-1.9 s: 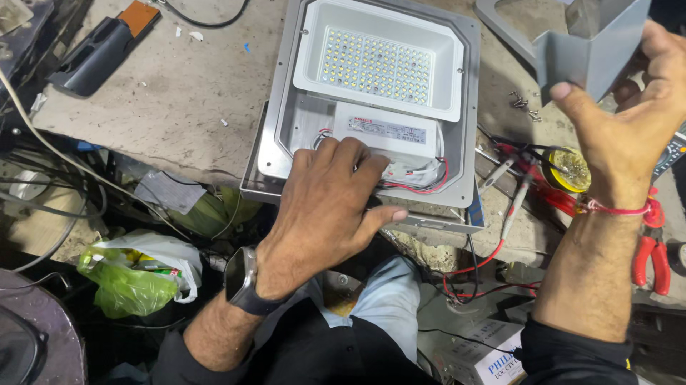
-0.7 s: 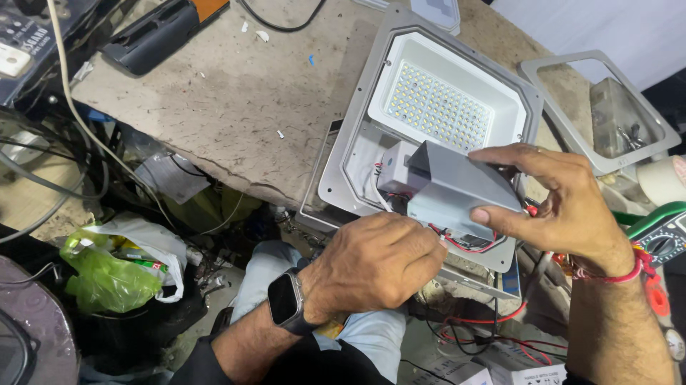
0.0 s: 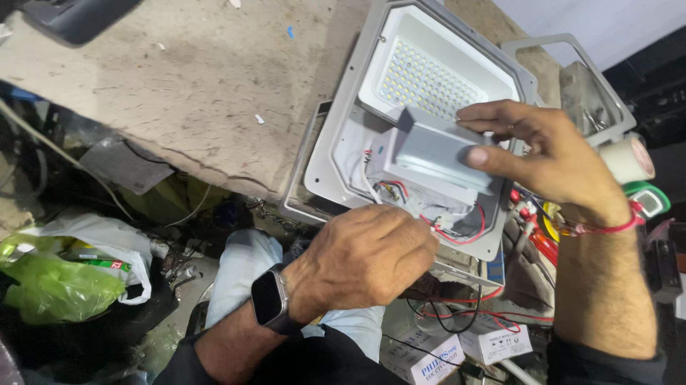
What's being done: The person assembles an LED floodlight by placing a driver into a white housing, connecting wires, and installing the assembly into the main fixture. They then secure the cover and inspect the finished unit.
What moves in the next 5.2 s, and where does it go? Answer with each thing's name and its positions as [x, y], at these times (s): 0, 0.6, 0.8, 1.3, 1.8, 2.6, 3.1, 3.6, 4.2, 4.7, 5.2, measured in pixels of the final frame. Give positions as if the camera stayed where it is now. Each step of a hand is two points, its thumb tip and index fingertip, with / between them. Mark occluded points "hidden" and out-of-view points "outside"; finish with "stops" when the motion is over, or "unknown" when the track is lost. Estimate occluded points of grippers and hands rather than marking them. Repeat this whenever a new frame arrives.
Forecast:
gray bent driver cover: [442, 152] [441, 171] [452, 173] [429, 172] [414, 169] [430, 186] stops
short white cable: [371, 190] [375, 192] [384, 202] [409, 219] [395, 210] [374, 196] [378, 195] [377, 198] [397, 207] stops
left hand: [420, 253]/[422, 245] [431, 259]/[443, 248] [425, 259]/[438, 248] [442, 246]/[431, 221] [441, 221]/[444, 212] [448, 265]/[441, 229] [448, 251]/[440, 229] [466, 276]/[456, 227] [480, 251]/[475, 216] [552, 158]/[556, 162] [514, 160]/[520, 161]
right hand: [469, 160]/[463, 121] [458, 205]/[472, 157] [468, 208]/[485, 161] [456, 208]/[465, 169] [456, 210]/[461, 183] [531, 165]/[525, 141] [521, 156]/[519, 148] [543, 170]/[540, 160] [541, 171]/[534, 159] [532, 177]/[540, 168] [533, 189]/[535, 177]

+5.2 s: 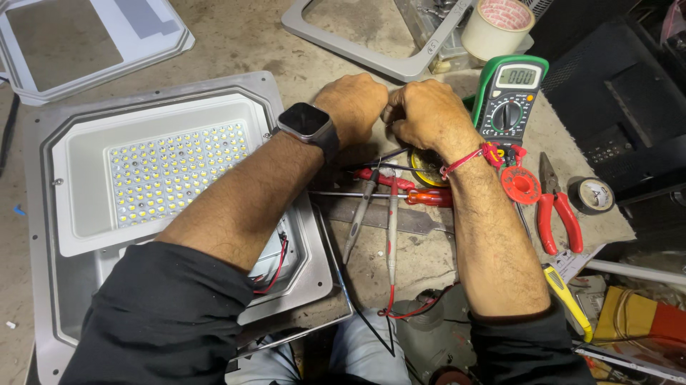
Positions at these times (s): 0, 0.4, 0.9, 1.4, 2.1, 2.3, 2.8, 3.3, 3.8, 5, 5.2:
bunch of small screws: [381, 114] [387, 113] [369, 115] [376, 102] [386, 83] [391, 102] [381, 100] [367, 97] [351, 93] [125, 311] [125, 311]
left hand: [357, 120]/[367, 113] [362, 114]/[375, 111] [348, 94]/[355, 90] [355, 106]/[360, 104] [375, 85]/[375, 79] [388, 97]/[388, 88] [387, 107]/[389, 94] [348, 65]/[348, 55] [75, 305]/[83, 300] outside [10, 107]/outside
right hand: [396, 133]/[390, 119] [398, 112]/[399, 102] [394, 131]/[391, 119] [393, 132]/[395, 122] [408, 62]/[410, 63] [393, 119]/[404, 104] [394, 117]/[412, 100] [389, 68]/[391, 79] [347, 91]/[356, 110] [120, 315]/[94, 282] [250, 121]/[247, 104]

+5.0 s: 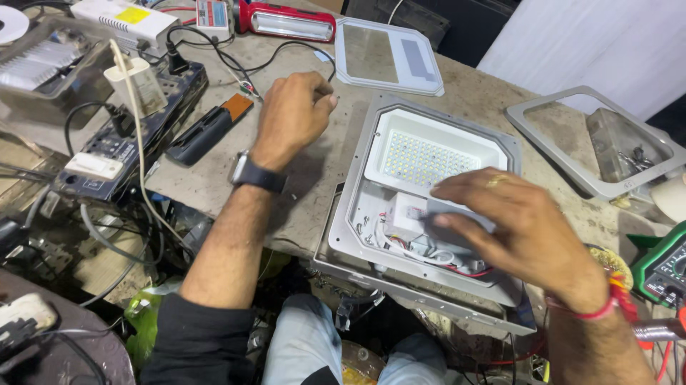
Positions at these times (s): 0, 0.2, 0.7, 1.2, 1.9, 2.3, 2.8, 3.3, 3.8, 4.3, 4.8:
Havells glass front cover: [388, 57] [388, 57] [398, 59] [397, 51] [414, 54] [403, 25] outside [629, 70] [567, 139] [525, 186] [497, 150]
left hand: [332, 98]/[328, 90] [363, 91]/[361, 77] [375, 93]/[384, 78] [375, 66]/[348, 32] [398, 88]/[363, 35] [381, 43]/[387, 32] outside [525, 10]/[511, 11] [392, 73]/[384, 78] unknown
right hand: [445, 223]/[441, 198] [556, 167]/[560, 158] [567, 173]/[571, 169] [476, 61]/[481, 73] [464, 42]/[467, 52] outside/[456, 22] [524, 9]/[546, 5] [639, 143]/[617, 107] outside outside [613, 213]/[590, 193]

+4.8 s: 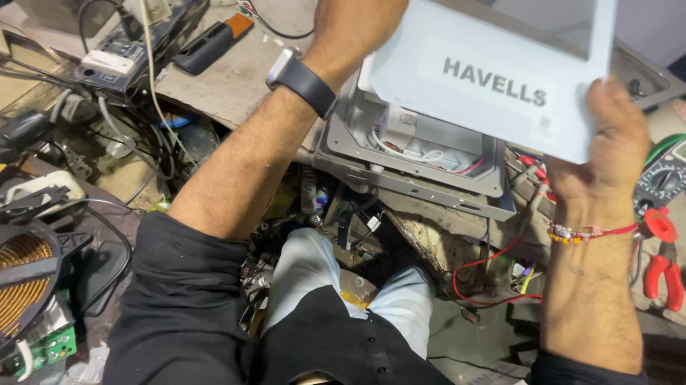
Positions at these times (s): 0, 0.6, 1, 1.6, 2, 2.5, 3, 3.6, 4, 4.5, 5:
Havells glass front cover: [498, 37] [436, 90] [432, 81] [428, 80] [416, 90] [419, 81] [400, 80] [409, 80] [413, 77] [407, 65] [399, 72]
left hand: outside/[381, 13] [383, 72]/[353, 78] [380, 69]/[360, 58] [382, 61]/[359, 74] [360, 131]/[347, 70] [349, 100]/[350, 65] [343, 152]/[311, 111] [339, 139]/[325, 117] [334, 136]/[326, 118] [326, 123]/[321, 112] [329, 133]/[327, 116]
right hand: [599, 88]/[580, 77] [521, 101]/[502, 108] [485, 118]/[493, 107] [477, 118]/[488, 102] [500, 136]/[509, 105] [498, 152]/[506, 112] [496, 28]/[509, 24] [476, 45]/[489, 35] [480, 48]/[492, 42] [481, 44]/[492, 41] [461, 51]/[461, 52]

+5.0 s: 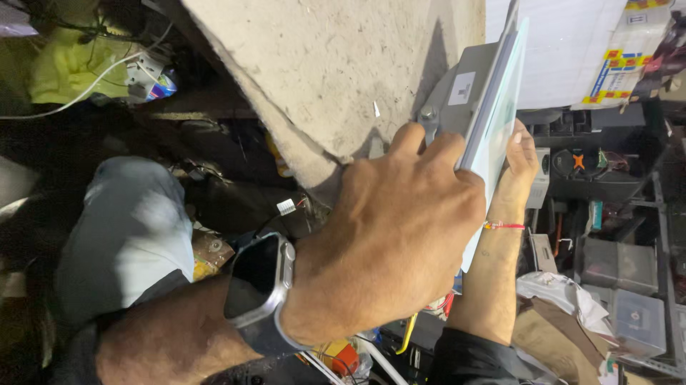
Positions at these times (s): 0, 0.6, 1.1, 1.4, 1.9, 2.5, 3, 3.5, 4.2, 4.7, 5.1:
Havells glass front cover: [497, 139] [488, 156] [487, 183] [496, 185] [501, 195] [504, 200] [492, 184] [490, 179] [502, 183] [504, 192] [506, 192]
left hand: [440, 229]/[443, 191] [448, 228]/[475, 196] [443, 214]/[466, 205] [454, 220]/[470, 207] [450, 233]/[464, 221] [446, 239]/[476, 213] [468, 224]/[482, 173] [467, 262]/[508, 175] [487, 262]/[534, 167] [481, 258]/[519, 191] [472, 247]/[502, 198]
right hand: [520, 132]/[508, 118] [515, 136]/[515, 129] [522, 146]/[530, 141] [527, 150]/[538, 145] [536, 155]/[542, 149] [528, 164]/[538, 154] [521, 156]/[519, 151] [516, 155]/[524, 135] [519, 151]/[525, 135] [524, 160]/[536, 147] [526, 162]/[545, 149]

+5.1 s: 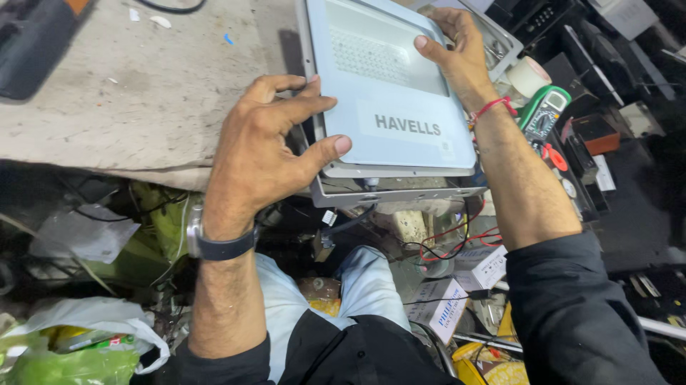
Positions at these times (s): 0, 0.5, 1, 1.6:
left hand: [343, 150]/[327, 101] [348, 149]/[330, 107] [332, 127]/[315, 86] [323, 112]/[319, 61]
right hand: [416, 43]/[431, 16] [416, 49]/[429, 18] [461, 80]/[465, 57] [453, 159]/[458, 109]

